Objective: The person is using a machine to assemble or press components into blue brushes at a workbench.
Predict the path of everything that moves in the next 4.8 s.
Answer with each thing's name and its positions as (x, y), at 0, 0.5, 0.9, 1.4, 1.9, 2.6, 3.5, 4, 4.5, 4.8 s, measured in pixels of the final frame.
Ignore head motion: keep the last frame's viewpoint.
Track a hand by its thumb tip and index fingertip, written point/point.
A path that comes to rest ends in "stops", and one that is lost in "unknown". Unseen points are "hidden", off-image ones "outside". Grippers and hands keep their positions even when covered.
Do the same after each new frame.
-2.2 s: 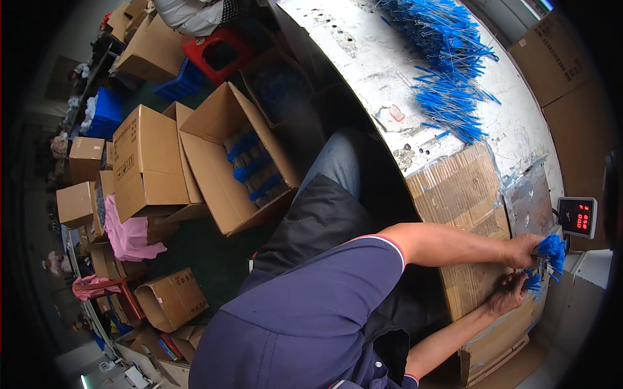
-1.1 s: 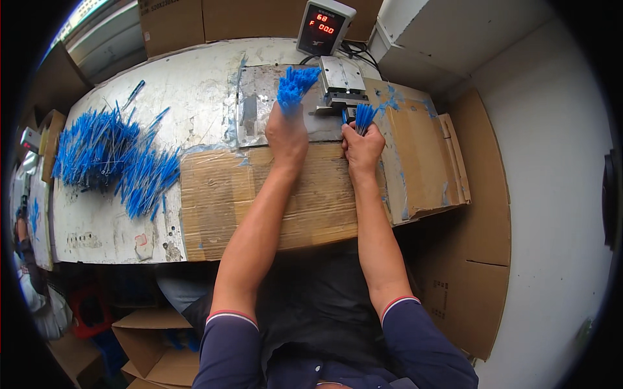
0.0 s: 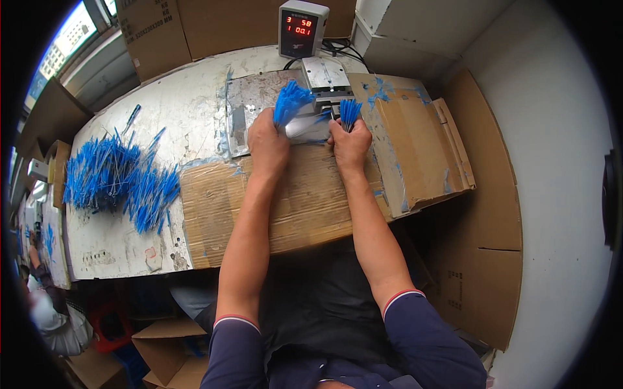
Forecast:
large bundle of blue brushes: (289, 104) (294, 113) (312, 139) (297, 137) (270, 96) (274, 98) (272, 98) (312, 106) (322, 108) (314, 104)
small bundle of blue brushes: (349, 115) (352, 115) (354, 115) (360, 117) (342, 120) (354, 122) (354, 111) (352, 113) (356, 125) (353, 125)
left hand: (277, 122)/(278, 116) (279, 130)/(282, 119) (291, 142)/(298, 134) (276, 141)/(282, 136) (292, 109)/(292, 106) (297, 110)/(297, 108) (285, 109)/(283, 106) (296, 119)/(296, 110) (299, 124)/(303, 113) (295, 122)/(298, 111)
right hand: (334, 120)/(338, 124) (341, 115)/(339, 124) (341, 114)/(339, 125) (348, 114)/(343, 122) (325, 126)/(330, 124) (344, 125)/(344, 127) (335, 127)/(343, 123) (338, 119)/(341, 119) (341, 129)/(346, 128) (340, 131)/(344, 128)

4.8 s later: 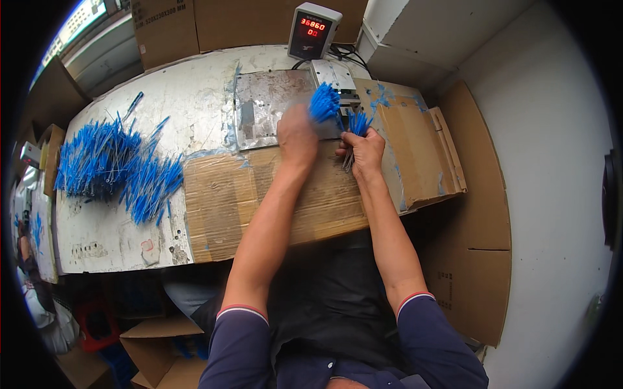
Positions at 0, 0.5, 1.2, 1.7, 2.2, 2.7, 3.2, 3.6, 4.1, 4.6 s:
large bundle of blue brushes: (322, 104) (306, 96) (327, 107) (320, 101) (311, 97) (326, 105) (329, 109) (310, 97) (313, 98) (327, 108)
left hand: (303, 120)/(307, 110) (294, 114)/(295, 104) (309, 120)/(310, 114) (304, 117)/(304, 113) (297, 113)/(297, 103) (309, 118)/(310, 114) (309, 122)/(310, 117) (297, 114)/(295, 105) (298, 113)/(297, 104) (306, 122)/(310, 112)
right hand: (344, 132)/(349, 129) (340, 122)/(347, 121) (344, 126)/(350, 124) (340, 129)/(350, 125) (338, 122)/(347, 118) (348, 121)/(348, 119) (340, 133)/(346, 127) (339, 125)/(346, 122) (339, 119)/(346, 118) (353, 117)/(350, 120)

